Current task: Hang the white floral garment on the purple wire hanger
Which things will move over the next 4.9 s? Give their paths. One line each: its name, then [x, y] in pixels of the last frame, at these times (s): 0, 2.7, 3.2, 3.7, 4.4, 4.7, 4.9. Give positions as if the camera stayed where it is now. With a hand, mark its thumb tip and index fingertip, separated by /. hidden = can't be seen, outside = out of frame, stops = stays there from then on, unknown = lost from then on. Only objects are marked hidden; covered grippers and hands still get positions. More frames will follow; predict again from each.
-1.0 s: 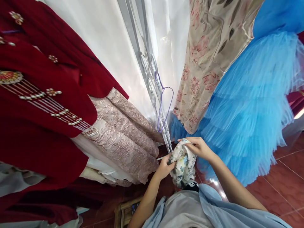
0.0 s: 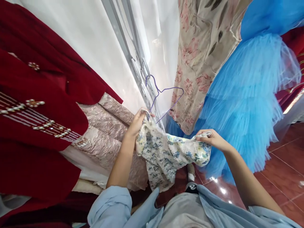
white garment with blue floral print: [164, 154] [178, 128] [165, 138] [157, 144] [158, 135] stops
purple wire hanger: [162, 101] hidden [151, 107] stops
right hand: [196, 139]/[196, 139] [135, 139]/[128, 138] [183, 141]/[188, 135] [172, 164]/[180, 172] [173, 176]/[174, 177] stops

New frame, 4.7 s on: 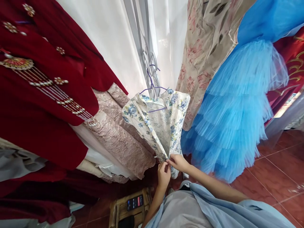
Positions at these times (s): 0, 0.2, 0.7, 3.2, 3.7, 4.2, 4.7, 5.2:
white garment with blue floral print: [159, 127] [159, 125] [159, 124] [160, 120] [161, 119] [172, 115] stops
right hand: [168, 161]/[171, 163] [167, 162]/[170, 163] [170, 162]/[168, 161] [156, 99]/[159, 96] [155, 100]/[157, 99] [158, 96]/[160, 99] [161, 95]/[160, 99] [163, 95]/[165, 99]

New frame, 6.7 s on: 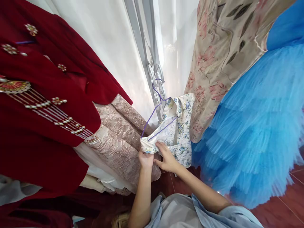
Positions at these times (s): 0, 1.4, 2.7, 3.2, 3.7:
white garment with blue floral print: [173, 132] [193, 193] hidden hidden [173, 140]
purple wire hanger: [160, 116] [171, 108] hidden hidden [162, 104]
left hand: [143, 145]/[146, 141] [191, 179]/[191, 185] unknown
right hand: [155, 161]/[155, 143] [199, 179]/[200, 183] unknown

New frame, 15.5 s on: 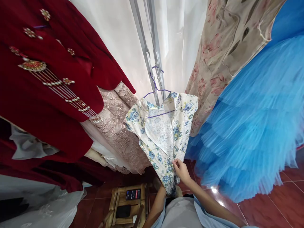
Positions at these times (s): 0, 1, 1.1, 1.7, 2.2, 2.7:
white garment with blue floral print: [162, 136] [162, 129] [162, 127] [163, 129] [164, 133] [161, 122]
right hand: [172, 161]/[173, 166] [171, 160]/[173, 167] [170, 162]/[173, 168] [162, 143]/[163, 151] [155, 91]/[154, 101] [156, 99]/[157, 109]

